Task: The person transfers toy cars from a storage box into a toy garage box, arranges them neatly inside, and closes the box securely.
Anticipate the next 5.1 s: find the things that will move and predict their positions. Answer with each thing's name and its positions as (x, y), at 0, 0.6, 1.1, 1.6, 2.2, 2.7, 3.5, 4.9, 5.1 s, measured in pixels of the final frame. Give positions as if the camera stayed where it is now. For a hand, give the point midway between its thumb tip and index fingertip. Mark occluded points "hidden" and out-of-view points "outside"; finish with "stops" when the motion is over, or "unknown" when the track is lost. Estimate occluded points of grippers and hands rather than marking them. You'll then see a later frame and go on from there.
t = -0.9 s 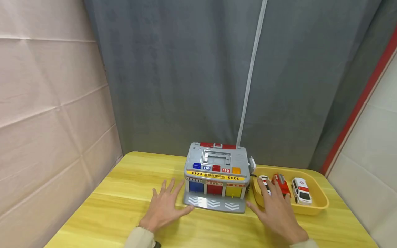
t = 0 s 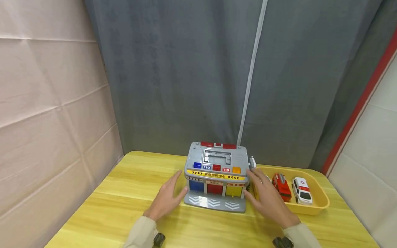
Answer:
left hand: (183, 180) (190, 168) (192, 165) stops
right hand: (246, 182) (237, 177) (237, 177) (236, 177) (236, 177) (236, 177) (237, 176) (251, 177) (257, 177)

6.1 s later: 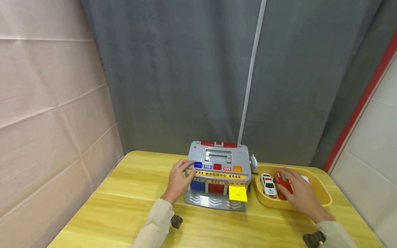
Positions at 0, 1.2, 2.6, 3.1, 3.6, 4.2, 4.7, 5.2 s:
white toy ambulance: (306, 180) (306, 180) (300, 184) (298, 183) (298, 182) (298, 179) (298, 180) (300, 176)
right hand: (279, 180) (300, 184) (303, 185) (302, 185) (302, 184) (299, 179) (302, 175) (303, 173)

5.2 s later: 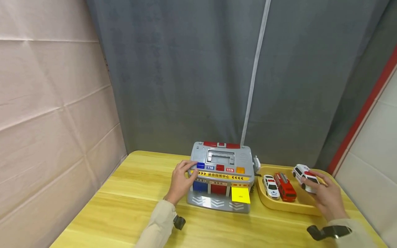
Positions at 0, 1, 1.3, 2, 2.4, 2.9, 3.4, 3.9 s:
white toy ambulance: (306, 178) (282, 185) (276, 188) (263, 199) (261, 204) (251, 211) (243, 211) (238, 209)
right hand: (307, 175) (286, 187) (282, 192) (266, 206) (262, 211) (250, 216) (242, 209) (240, 205)

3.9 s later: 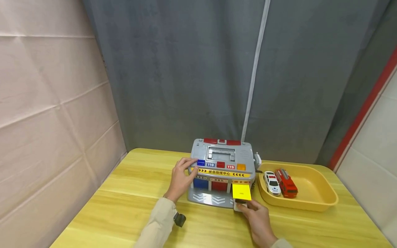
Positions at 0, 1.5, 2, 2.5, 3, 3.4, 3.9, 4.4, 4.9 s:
right hand: (240, 202) (251, 195) (250, 181) (246, 179) (244, 179) (242, 177) stops

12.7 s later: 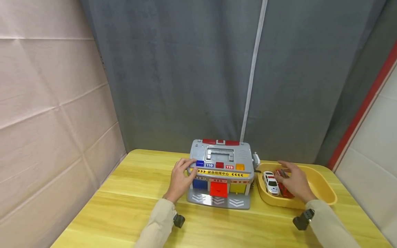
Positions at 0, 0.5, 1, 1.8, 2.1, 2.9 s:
right hand: (278, 171) (283, 175) (285, 177) (287, 182) (288, 182) (287, 179)

